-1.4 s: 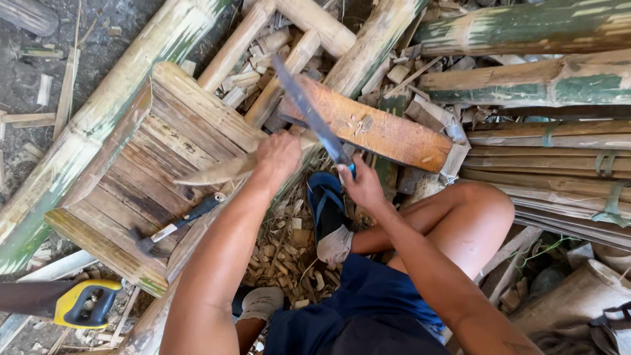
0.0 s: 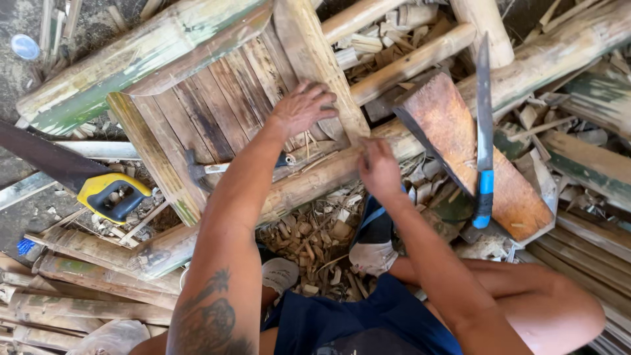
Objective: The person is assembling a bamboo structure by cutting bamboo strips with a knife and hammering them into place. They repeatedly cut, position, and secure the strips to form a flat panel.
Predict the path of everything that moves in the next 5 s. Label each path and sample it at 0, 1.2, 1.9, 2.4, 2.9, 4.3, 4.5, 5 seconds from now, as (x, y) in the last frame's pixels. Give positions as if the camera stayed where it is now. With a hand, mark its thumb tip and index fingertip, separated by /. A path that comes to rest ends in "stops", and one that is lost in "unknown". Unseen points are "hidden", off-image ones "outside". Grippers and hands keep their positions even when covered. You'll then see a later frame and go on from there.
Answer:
claw hammer: (225, 167) (244, 160) (210, 208) (158, 277) (175, 268) (362, 49) (356, 40) (351, 33)
flat bamboo strip with tapered ends: (314, 74) (316, 97) (316, 97) (316, 97) (316, 97) (332, 68) (337, 73) (336, 71)
left hand: (305, 115)/(337, 113) (208, 156)/(205, 149) (123, 308)/(123, 306) outside (130, 339)/(124, 338) (323, 54)/(318, 53) (323, 50)/(318, 48) (319, 46)/(314, 45)
right hand: (363, 156)/(364, 138) (270, 173)/(267, 159) (183, 257)/(189, 241) outside/(119, 335) (128, 340)/(134, 314) (353, 63)/(351, 32) (350, 50)/(344, 18) (343, 38)/(337, 6)

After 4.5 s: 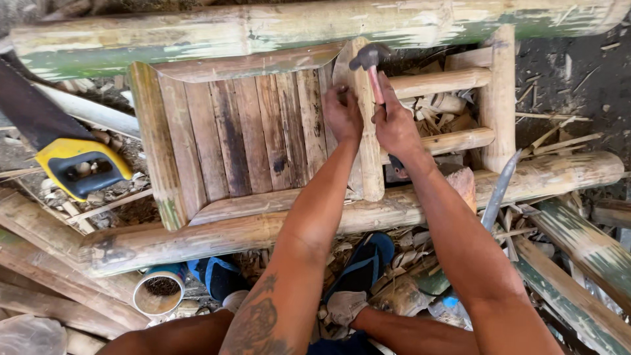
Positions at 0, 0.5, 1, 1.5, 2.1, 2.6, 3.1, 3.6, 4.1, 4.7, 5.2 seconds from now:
claw hammer: (378, 93) (371, 80) (383, 91) (363, 88) (357, 91) (355, 89) (376, 87) (350, 91) (345, 102) (383, 90) (363, 83)
left hand: (348, 93)/(343, 88) (345, 88)/(341, 84) (344, 83)/(340, 79) (345, 80)/(340, 75) (346, 85)/(340, 79) (344, 83)/(340, 81) (356, 120)/(347, 92) (357, 126)/(344, 99) (356, 123)/(345, 96) (356, 128)/(343, 102) (354, 130)/(342, 103)
right hand: (380, 109)/(385, 77) (375, 92)/(379, 61) (389, 113)/(388, 73) (380, 120)/(364, 81) (375, 123)/(356, 86) (375, 124)/(359, 85) (386, 121)/(381, 79) (372, 127)/(356, 90) (369, 123)/(347, 91) (381, 103)/(391, 79) (379, 111)/(364, 73)

